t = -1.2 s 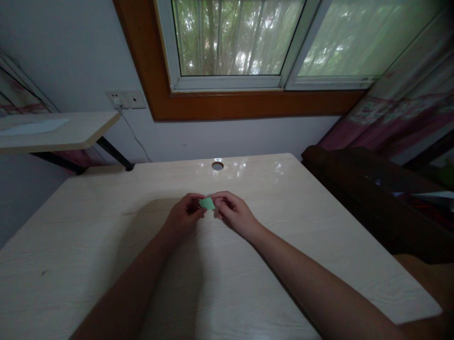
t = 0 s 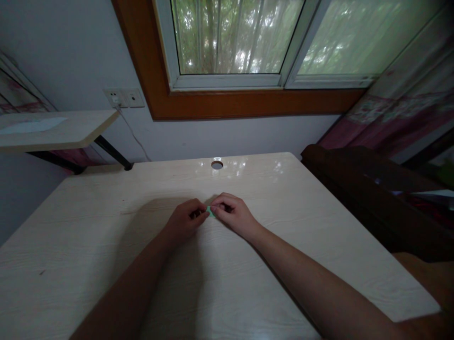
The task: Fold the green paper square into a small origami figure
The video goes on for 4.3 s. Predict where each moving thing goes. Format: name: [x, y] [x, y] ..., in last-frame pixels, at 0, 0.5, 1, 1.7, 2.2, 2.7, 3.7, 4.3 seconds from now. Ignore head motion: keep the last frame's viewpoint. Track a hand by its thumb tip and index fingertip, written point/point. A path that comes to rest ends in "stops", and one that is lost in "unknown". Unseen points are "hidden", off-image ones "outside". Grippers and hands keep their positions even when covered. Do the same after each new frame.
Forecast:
left hand: [208, 213]/[205, 216] [207, 211]/[204, 217] [199, 204]/[197, 210] [203, 208]/[201, 211] [203, 208]/[202, 215] [203, 206]/[201, 215] [204, 207]/[202, 211] [206, 210]/[203, 215]

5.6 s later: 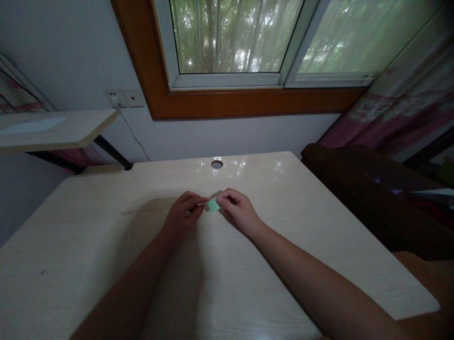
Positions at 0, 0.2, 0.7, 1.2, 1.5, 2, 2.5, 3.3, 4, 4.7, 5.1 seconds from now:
small green origami paper: [213, 204] [213, 204] [211, 208] [209, 208] [208, 206] [203, 200] [205, 202] stops
left hand: [203, 207]/[211, 201] [204, 207]/[211, 202] [207, 209]/[208, 205] [210, 214]/[205, 217] [207, 212]/[203, 216] [202, 203]/[202, 210] [201, 202]/[203, 212] [205, 209]/[203, 217] stops
right hand: [219, 199]/[219, 203] [218, 200]/[218, 203] [216, 202]/[215, 206] [214, 204]/[213, 207] [215, 203]/[214, 207] [215, 202]/[214, 205] [214, 205]/[212, 202] stops

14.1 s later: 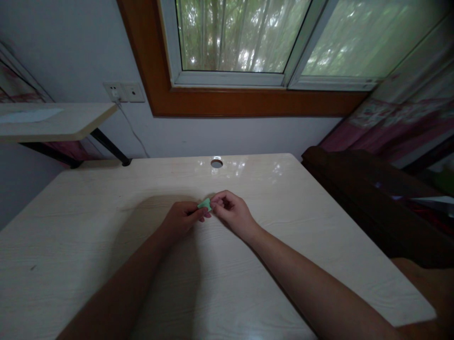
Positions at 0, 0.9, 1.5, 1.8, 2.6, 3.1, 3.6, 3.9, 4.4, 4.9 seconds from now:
left hand: [207, 210]/[208, 217] [207, 209]/[207, 219] [206, 209]/[207, 219] [205, 208]/[207, 220] [207, 212]/[209, 221] [203, 208]/[209, 220] [208, 210]/[207, 220] [206, 210]/[206, 220] [198, 201]/[203, 213] [204, 207]/[204, 213]
right hand: [212, 205]/[213, 203] [211, 204]/[210, 210] [210, 205]/[210, 210] [210, 205]/[211, 211] [212, 205]/[213, 211] [213, 203]/[214, 208] [208, 208]/[210, 211] [210, 205]/[213, 213] stops

